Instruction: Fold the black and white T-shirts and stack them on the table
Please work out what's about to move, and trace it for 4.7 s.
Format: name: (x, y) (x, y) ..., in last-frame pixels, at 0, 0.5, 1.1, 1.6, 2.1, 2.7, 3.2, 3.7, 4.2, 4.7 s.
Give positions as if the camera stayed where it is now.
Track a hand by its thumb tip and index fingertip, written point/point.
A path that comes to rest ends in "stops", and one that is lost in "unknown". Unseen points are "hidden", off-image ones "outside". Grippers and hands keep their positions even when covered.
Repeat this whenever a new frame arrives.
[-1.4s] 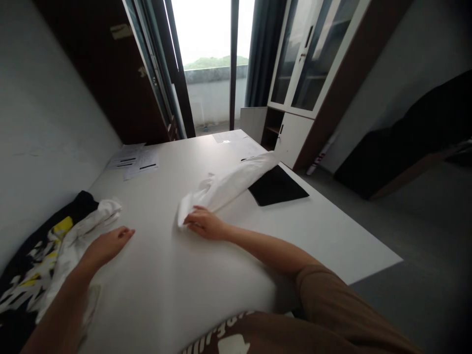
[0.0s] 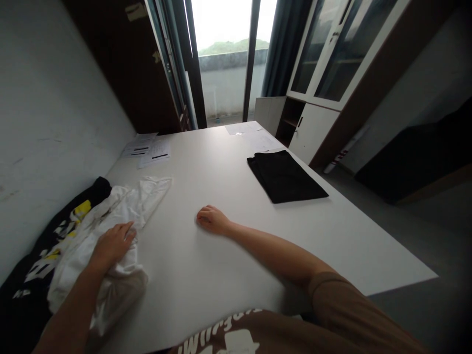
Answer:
white T-shirt: (122, 228) (112, 241) (113, 239) (98, 244) (81, 253) (59, 265) stops
black T-shirt with pink lettering: (285, 177) (285, 177) (285, 177) (285, 177) (288, 173) (180, 225) (183, 221) (167, 225) (125, 245) (103, 251)
left hand: (133, 233)/(131, 224) (186, 209)/(185, 203) (141, 201)/(140, 199) (128, 257)/(123, 266) unknown
right hand: (200, 222)/(198, 223) (198, 225)/(197, 225) (199, 223)/(198, 224) (247, 172)/(246, 172) (266, 163)/(262, 164) (189, 263)/(188, 266) (243, 178)/(240, 181) (238, 183)/(235, 185) (229, 189)/(227, 192) (229, 190)/(227, 193)

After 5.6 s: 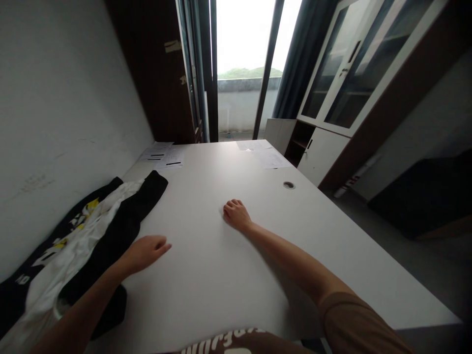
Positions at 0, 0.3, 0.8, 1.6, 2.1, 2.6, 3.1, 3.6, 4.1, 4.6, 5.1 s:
left hand: (169, 244)/(157, 252) (205, 219)/(207, 213) (210, 217)/(213, 211) stops

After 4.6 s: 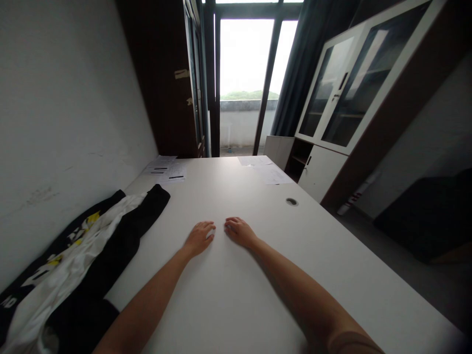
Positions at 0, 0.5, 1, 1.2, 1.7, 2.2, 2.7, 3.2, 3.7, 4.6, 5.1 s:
left hand: (212, 235)/(217, 230) (212, 235)/(217, 230) (212, 235)/(217, 230) (212, 235)/(217, 230) (212, 235)/(217, 230) (213, 235)/(217, 230) (218, 239)/(219, 224) (220, 237)/(219, 219) (219, 237)/(220, 218) unknown
right hand: (227, 230)/(224, 227) (227, 230)/(224, 227) (227, 230)/(224, 227) (227, 230)/(224, 227) (227, 230)/(224, 227) (227, 231)/(223, 226) (224, 233)/(221, 221) stops

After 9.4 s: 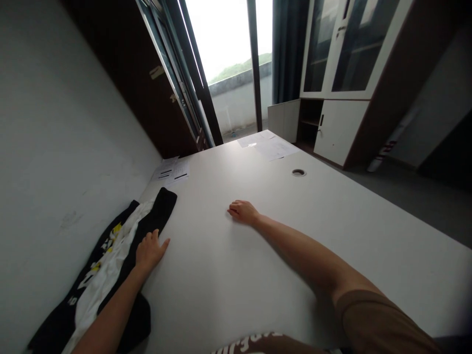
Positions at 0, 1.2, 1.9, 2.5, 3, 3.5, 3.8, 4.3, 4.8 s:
black T-shirt with pink lettering: (139, 258) (162, 255) (187, 255) (190, 244) (195, 242) (211, 247) (217, 246) (218, 252) (215, 248)
left hand: (167, 238)/(157, 231) (194, 219)/(188, 226) (205, 234)/(207, 230) (171, 248)/(169, 245) (175, 236)/(179, 233) (249, 290)/(257, 282) (229, 250)/(235, 255) (215, 226)/(212, 219) (202, 224)/(205, 220)
right hand: (229, 211)/(233, 214) (227, 214)/(230, 217) (229, 213)/(228, 211) (233, 195)/(232, 195) (220, 202)/(221, 204) (209, 207)/(212, 197) (209, 218)/(211, 213) (223, 196)/(224, 201) (225, 188)/(225, 190)

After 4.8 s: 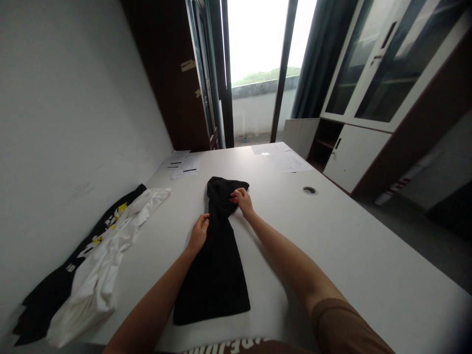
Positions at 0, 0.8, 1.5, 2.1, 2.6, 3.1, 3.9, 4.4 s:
black T-shirt with pink lettering: (218, 248) (219, 242) (225, 239) (228, 240) (224, 242) (224, 237) (228, 234) (222, 247)
left hand: (208, 221)/(211, 218) (188, 221)/(191, 216) (193, 208)/(196, 208) (223, 199)/(220, 190) (195, 196)/(197, 192) (169, 199)/(169, 196) (213, 247)/(213, 252) (174, 302)/(175, 304)
right hand: (237, 191)/(236, 193) (256, 189)/(255, 191) (281, 191)/(281, 191) (269, 179)/(267, 177) (246, 194)/(247, 196) (278, 187)/(278, 189) (266, 194)/(262, 194) (259, 201)/(259, 200)

